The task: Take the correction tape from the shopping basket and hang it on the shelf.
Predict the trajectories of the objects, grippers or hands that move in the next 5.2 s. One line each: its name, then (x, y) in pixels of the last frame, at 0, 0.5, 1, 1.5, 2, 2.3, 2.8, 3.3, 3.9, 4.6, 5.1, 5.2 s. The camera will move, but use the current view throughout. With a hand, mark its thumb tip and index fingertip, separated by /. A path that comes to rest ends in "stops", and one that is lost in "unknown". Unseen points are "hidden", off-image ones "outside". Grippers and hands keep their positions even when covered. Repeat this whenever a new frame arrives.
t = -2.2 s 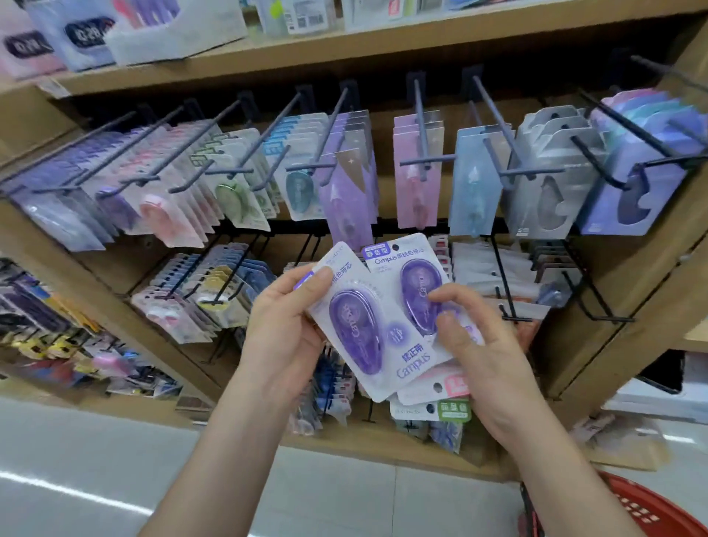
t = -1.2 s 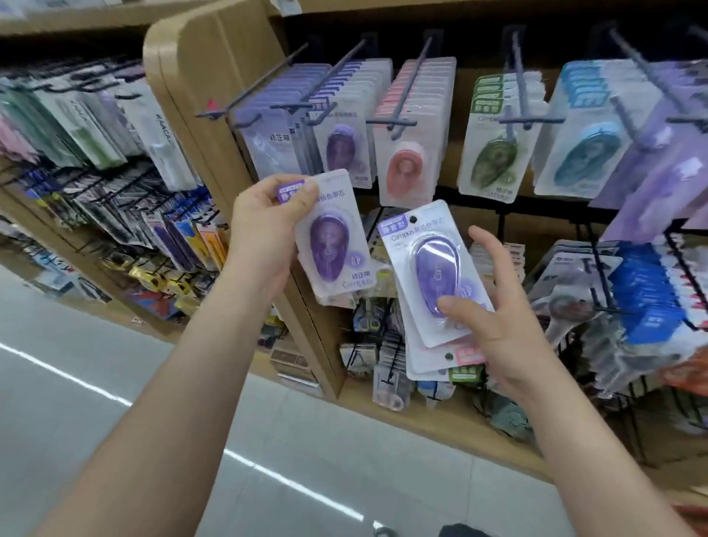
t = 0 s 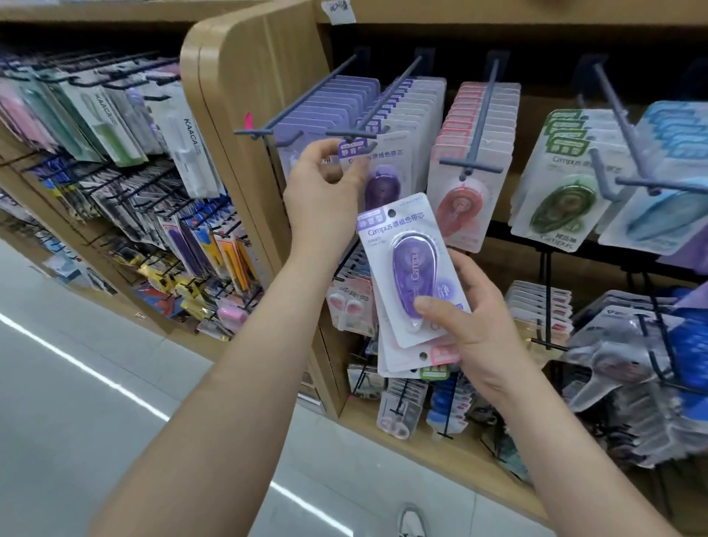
purple correction tape on white card: (413, 269) (393, 266) (377, 246) (367, 210) (372, 201) (373, 201) (383, 183) stops
pink correction tape on white card: (418, 350) (402, 346) (427, 304) (450, 280) (454, 272) (452, 269) (429, 270) (398, 271) (433, 274) (454, 240) (461, 212) (461, 207)
green correction tape on white card: (416, 371) (406, 383) (430, 379) (448, 365) (445, 361) (443, 357) (431, 358) (461, 321) (480, 319) (480, 316) (522, 288) (525, 282)
left hand: (361, 156)/(350, 148) (369, 196)/(372, 215) (345, 176)/(355, 193) (361, 147)/(355, 155) (367, 167)/(370, 167) (346, 193)/(350, 194) (412, 213)/(417, 214) (341, 258)/(332, 237) (421, 215)/(429, 204) (440, 176)/(449, 167) (434, 223)/(438, 168) (437, 218)/(433, 169)
right hand: (415, 306)/(419, 255) (393, 314)/(405, 258) (412, 322)/(404, 267) (432, 303)/(439, 269) (444, 308)/(440, 262) (441, 300)/(439, 258) (415, 312)/(419, 259) (444, 276)/(439, 274) (455, 284)/(443, 284) (468, 261)/(463, 281) (528, 259)/(555, 209) (536, 259)/(595, 201)

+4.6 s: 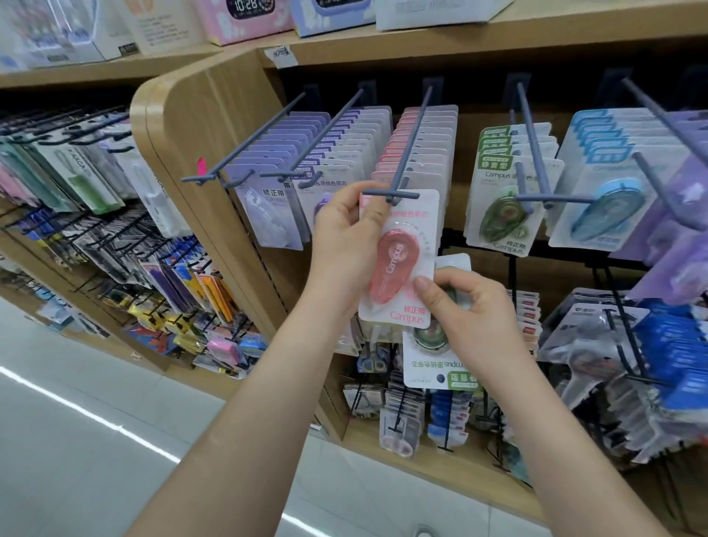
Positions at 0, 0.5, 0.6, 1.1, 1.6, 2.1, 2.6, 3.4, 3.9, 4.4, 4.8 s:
pink correction tape on white card: (396, 260) (405, 232) (405, 227) (406, 226) (406, 226) (406, 226) (406, 226) (406, 226) hidden hidden hidden
green correction tape on white card: (437, 330) (476, 297) (479, 292) (464, 286) (504, 268) (512, 267) (513, 255) (504, 223) (504, 223) hidden hidden
left hand: (380, 200)/(388, 192) (384, 244)/(380, 192) (387, 239)/(378, 193) (414, 298)/(422, 294) (513, 210)/(516, 215) (530, 209)/(528, 197) (498, 217)/(510, 180) (454, 284)/(472, 248) (619, 533)/outside outside outside
right hand: (414, 278)/(411, 299) (474, 270)/(488, 222) (481, 270)/(522, 211) (504, 283)/(517, 252) (523, 298)/(502, 283) (524, 295)/(499, 296) (526, 295)/(517, 300) (591, 401)/(583, 375) outside unknown

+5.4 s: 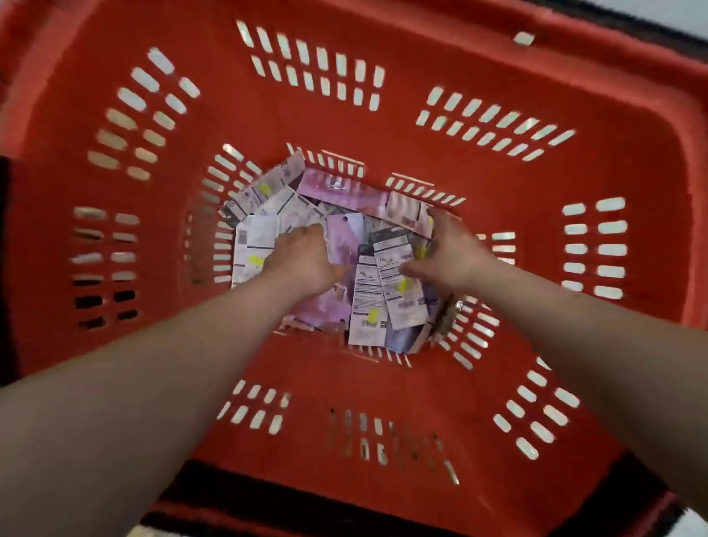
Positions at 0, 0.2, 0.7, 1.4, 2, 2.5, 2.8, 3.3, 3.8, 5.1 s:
long purple correction tape pack: hidden hidden hidden hidden hidden (324, 284) (217, 201) hidden hidden hidden
long pink correction tape pack: (345, 246) (345, 246) (346, 254) (374, 233) (437, 265) (426, 265) (431, 231) hidden hidden hidden
long purple correction tape pack: hidden hidden hidden (339, 271) (425, 327) (406, 331) (412, 324) hidden hidden hidden
left hand: (347, 265)/(315, 233) (360, 252)/(312, 224) (355, 248)/(328, 224) (364, 204)/(358, 204) (329, 267)/(327, 252) (323, 296)/(316, 288) (260, 171)/(259, 144) unknown
right hand: (397, 271)/(431, 211) (370, 268)/(418, 205) (397, 253)/(405, 225) (350, 207)/(380, 203) (411, 261)/(456, 223) (401, 264)/(434, 188) (400, 236)/(379, 226) unknown

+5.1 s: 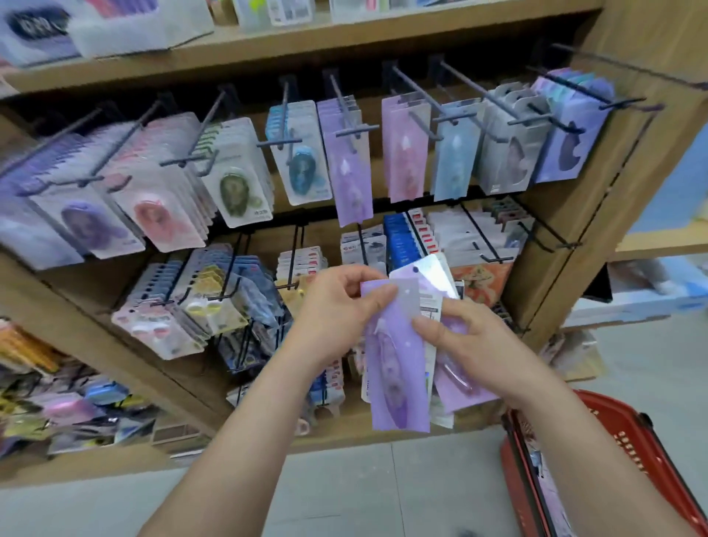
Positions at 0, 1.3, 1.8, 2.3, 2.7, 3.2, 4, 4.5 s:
long purple correction tape pack: (395, 357) (362, 214) (351, 188) (356, 176) stops
blue correction tape on white card: (430, 332) (396, 243) (411, 238) (396, 243) (396, 246) (385, 262) (306, 213) (300, 209)
long pink correction tape pack: (451, 338) (412, 248) (447, 242) (440, 246) (434, 251) (427, 251) (367, 259) (361, 258)
long purple correction tape pack: (440, 410) (379, 295) (421, 295) (413, 304) (410, 306) (411, 314) (349, 306) (339, 306)
left hand: (394, 288)/(395, 290) (351, 157)/(347, 154) (346, 195)/(332, 164) (407, 256)/(391, 233) (388, 295)/(394, 230) (385, 218)/(389, 229) (280, 165)/(286, 175) (278, 159)/(290, 171)
right hand: (411, 320)/(398, 320) (382, 228)/(368, 225) (421, 224)/(412, 218) (419, 230)/(411, 236) (417, 222)/(403, 233) (400, 245)/(393, 255) (334, 247)/(335, 260) (330, 242)/(332, 256)

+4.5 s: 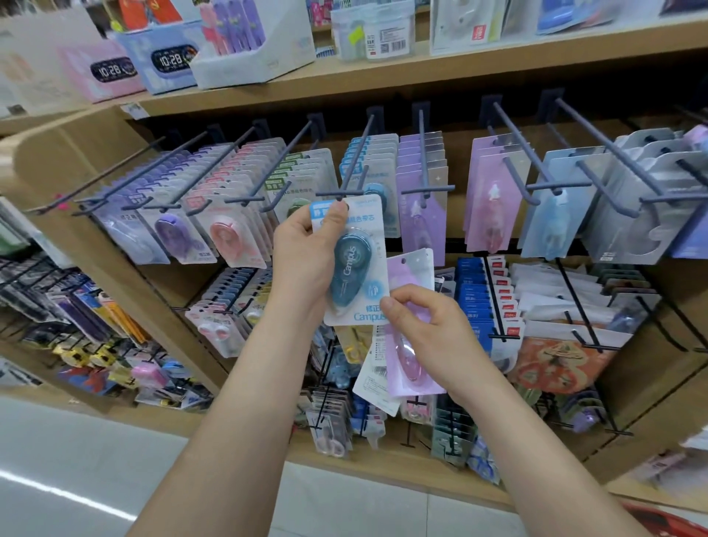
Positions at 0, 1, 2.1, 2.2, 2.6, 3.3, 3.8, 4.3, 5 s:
blue correction tape on white card: (351, 262) (371, 212) stops
long pink correction tape pack: (412, 323) (430, 313) (370, 340) (396, 345) (391, 342) (394, 333) (381, 330) (401, 309) (511, 269)
lavender correction tape card with white back: hidden (394, 306) (348, 310) (373, 308) (368, 307) (428, 322) (431, 331) (483, 311) (584, 316)
long purple correction tape pack: (376, 374) (384, 362) (465, 316) (446, 326) (419, 321) (438, 369) (458, 369) (527, 331) (639, 339)
left hand: (340, 203)/(350, 217) (371, 245)/(349, 212) (370, 303)/(363, 314) (406, 311)/(393, 310) (408, 313)/(393, 304) (389, 295)/(402, 290) (377, 303)/(366, 290) (412, 266)/(413, 258) (540, 196)/(538, 203)
right hand: (380, 298)/(378, 315) (407, 293)/(434, 235) (468, 261)/(452, 258) (449, 256)/(450, 261) (393, 295)/(400, 271) (414, 294)/(408, 293) (419, 314)/(425, 305) (487, 295)/(499, 293) (589, 300)/(610, 299)

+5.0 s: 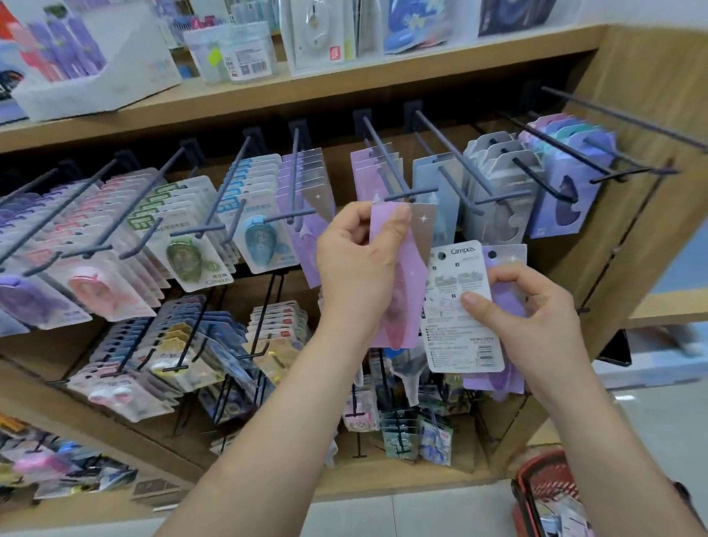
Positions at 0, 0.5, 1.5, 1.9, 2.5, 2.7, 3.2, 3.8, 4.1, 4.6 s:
long pink correction tape pack: (398, 275) (399, 276) (384, 218) stops
lavender correction tape card with white back: (460, 309) (467, 319) (421, 320) (402, 321) (388, 337) (366, 351) (305, 308) (295, 354) (293, 343) (294, 339)
long purple correction tape pack: (503, 321) (506, 325) (469, 350) (441, 355) (428, 342) (412, 331) (362, 339) (320, 315) (312, 310) (318, 302)
left hand: (401, 206)/(400, 212) (391, 226)/(388, 217) (418, 298)/(412, 282) (385, 330)/(406, 311) (399, 348)/(378, 325) (382, 344)/(359, 293) (339, 290)/(342, 284) (295, 261)/(294, 256) (285, 252)/(283, 248) (294, 243)/(294, 241)
right hand: (463, 293)/(476, 290) (462, 306)/(471, 299) (440, 300)/(436, 293) (432, 289)/(407, 296) (397, 311)/(393, 296) (403, 286)/(386, 286) (339, 332)/(352, 277) (327, 334)/(325, 316) (312, 321)/(307, 302) (312, 329)/(305, 307)

